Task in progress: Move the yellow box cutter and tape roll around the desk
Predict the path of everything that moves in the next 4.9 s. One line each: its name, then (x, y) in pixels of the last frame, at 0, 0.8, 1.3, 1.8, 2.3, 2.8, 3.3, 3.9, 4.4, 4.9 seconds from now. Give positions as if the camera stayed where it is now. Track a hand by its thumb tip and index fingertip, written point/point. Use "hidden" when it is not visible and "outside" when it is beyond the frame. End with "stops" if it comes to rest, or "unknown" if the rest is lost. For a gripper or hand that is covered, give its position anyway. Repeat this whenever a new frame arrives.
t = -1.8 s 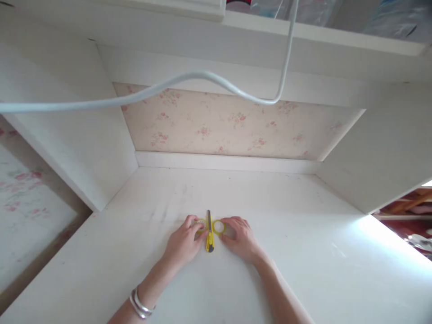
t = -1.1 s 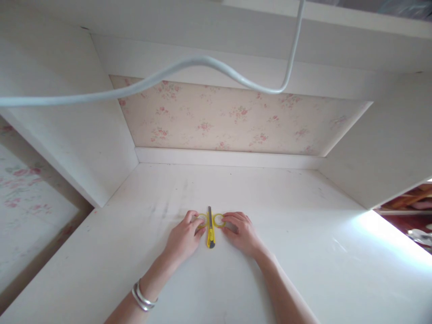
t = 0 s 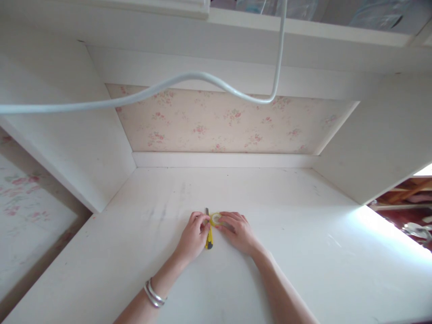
yellow box cutter: (209, 231) (209, 231) (209, 231) (209, 231) (209, 231) (209, 231) (209, 228) (278, 232) (280, 237) (280, 237)
yellow tape roll: (216, 218) (216, 217) (216, 218) (216, 218) (236, 215) (291, 224) stops
yellow tape roll: (217, 222) (217, 222) (217, 222) (216, 223) (236, 219) (289, 228) stops
left hand: (209, 223)/(211, 220) (209, 223)/(211, 220) (209, 224)/(211, 221) (209, 225)/(211, 221) (208, 224)/(210, 220) (208, 224)/(210, 221) (210, 229)/(203, 235) (287, 242)/(278, 242) (260, 237)/(250, 245) (198, 223)/(199, 239)
right hand: (221, 226)/(217, 221) (221, 226)/(218, 220) (221, 226)/(218, 220) (219, 230)/(218, 221) (238, 224)/(240, 215) (292, 231)/(294, 217) unknown

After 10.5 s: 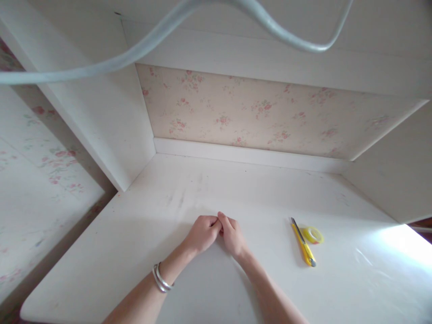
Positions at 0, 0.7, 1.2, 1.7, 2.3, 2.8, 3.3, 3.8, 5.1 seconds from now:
yellow box cutter: (303, 243) (303, 243) (303, 243) (303, 243) (303, 243) (306, 241) (233, 198) (181, 189) (182, 186)
yellow tape roll: (314, 234) (314, 234) (314, 234) (314, 234) (314, 234) (314, 234) (301, 226) (200, 194) (183, 168)
yellow tape roll: (313, 238) (313, 238) (313, 238) (313, 238) (313, 238) (313, 238) (300, 230) (199, 198) (185, 183)
left hand: (222, 220)/(224, 234) (222, 220)/(223, 235) (222, 220)/(223, 235) (221, 220)/(224, 235) (231, 219)/(231, 234) (330, 282)/(316, 262) (227, 204)/(230, 199) (178, 195)/(178, 190) (181, 193)/(182, 181)
right hand: (220, 214)/(220, 230) (220, 214)/(219, 231) (219, 214)/(219, 230) (220, 213)/(219, 231) (239, 215)/(236, 230) (330, 247)/(329, 232) (295, 227)/(296, 218) (200, 201)/(202, 189) (196, 191)/(198, 187)

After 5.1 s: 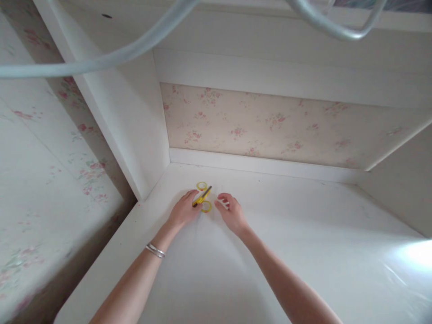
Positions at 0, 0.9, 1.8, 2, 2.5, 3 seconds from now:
yellow box cutter: (202, 197) (202, 185) stops
left hand: (200, 204)/(201, 192) (201, 191)/(205, 182) (253, 223)/(261, 233) (249, 223)/(255, 235) (249, 225)/(256, 237) (249, 227)/(256, 237)
right hand: (217, 202)/(218, 198) (234, 228)/(230, 227) (244, 231)/(247, 251) (240, 229)/(242, 252) (238, 229)/(239, 253) (237, 231)/(239, 255)

